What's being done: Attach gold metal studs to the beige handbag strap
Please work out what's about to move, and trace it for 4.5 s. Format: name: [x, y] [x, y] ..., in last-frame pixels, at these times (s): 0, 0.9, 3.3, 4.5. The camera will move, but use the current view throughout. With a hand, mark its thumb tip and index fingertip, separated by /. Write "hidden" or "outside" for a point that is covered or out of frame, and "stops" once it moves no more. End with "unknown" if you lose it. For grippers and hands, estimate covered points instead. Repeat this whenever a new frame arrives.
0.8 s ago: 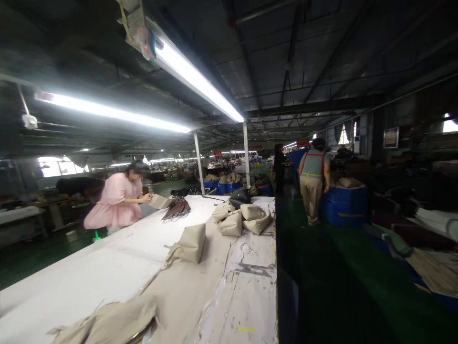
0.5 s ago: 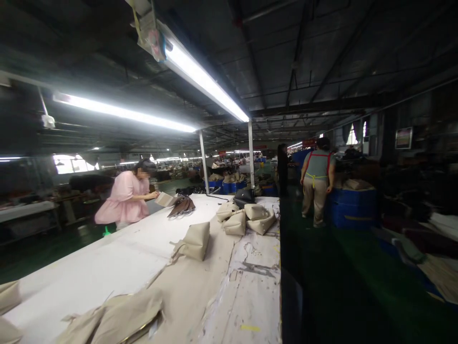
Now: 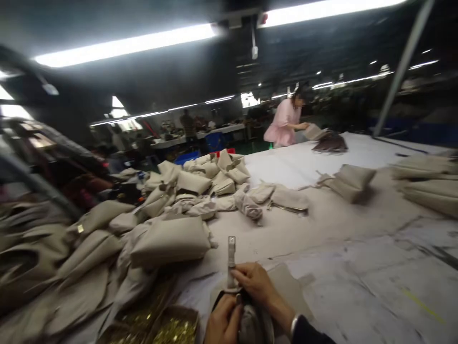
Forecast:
beige handbag with buckle strap: [249, 311] [249, 328] hidden [241, 321]
left hand: [242, 303]/[245, 312] [228, 319]/[236, 324] unknown
right hand: [228, 273]/[236, 288] [229, 280]/[228, 291] [154, 320]/[152, 324] [238, 314]/[243, 318]

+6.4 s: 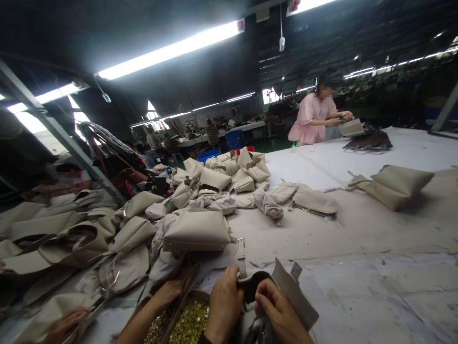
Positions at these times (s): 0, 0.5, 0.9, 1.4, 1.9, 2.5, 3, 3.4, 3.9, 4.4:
beige handbag with buckle strap: [263, 306] [263, 307] [257, 310] [254, 323] [257, 326] [262, 328] [262, 329] [262, 328] stops
left hand: [233, 291]/[239, 277] [240, 291]/[244, 282] [243, 280]/[243, 284] [239, 281]/[235, 294] [241, 279]/[238, 292] [247, 279]/[246, 296] [246, 280]/[246, 295] [247, 279]/[248, 293] stops
right hand: [254, 293]/[258, 302] [259, 283]/[262, 292] [249, 286]/[249, 289] [245, 295]/[244, 296] [246, 294]/[246, 299] [252, 296]/[253, 301] [251, 295]/[252, 299] [249, 293]/[251, 295] [252, 291]/[258, 287] [253, 291]/[259, 296]

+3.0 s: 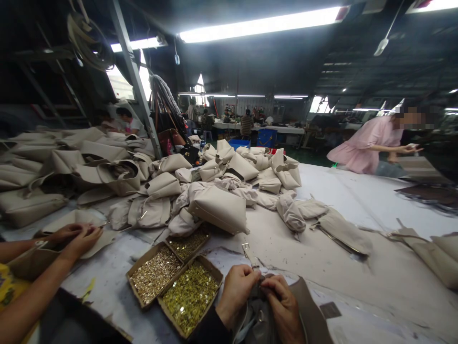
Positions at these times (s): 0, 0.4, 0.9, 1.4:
right hand: [264, 286]/[261, 290] [262, 283]/[260, 286] [263, 283]/[267, 282] [263, 284]/[266, 291]

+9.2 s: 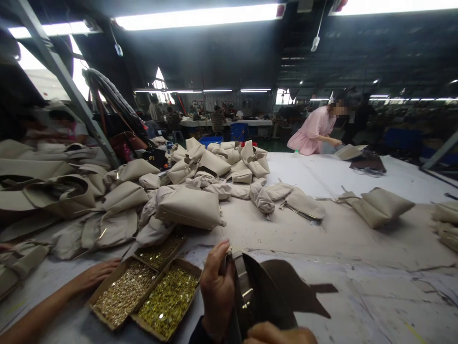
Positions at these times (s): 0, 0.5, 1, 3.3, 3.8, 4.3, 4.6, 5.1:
beige handbag with buckle strap: [263, 301] [247, 287] [251, 283] hidden hidden [245, 271] [246, 272] [244, 279]
right hand: outside [279, 285]/[270, 287] [269, 281]/[256, 266] unknown

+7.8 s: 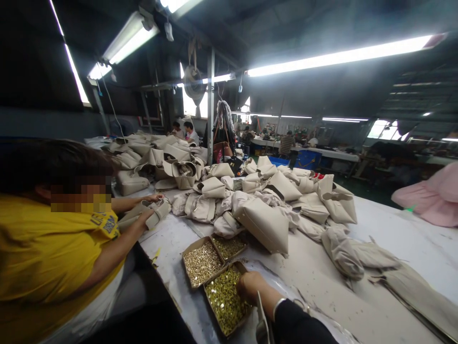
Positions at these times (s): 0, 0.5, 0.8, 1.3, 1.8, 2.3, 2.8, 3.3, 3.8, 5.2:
beige handbag with buckle strap: hidden [293, 343] [316, 341] outside outside outside outside outside outside outside
small gold metal stud: hidden [278, 253] [334, 320] [357, 342] outside outside hidden hidden hidden hidden

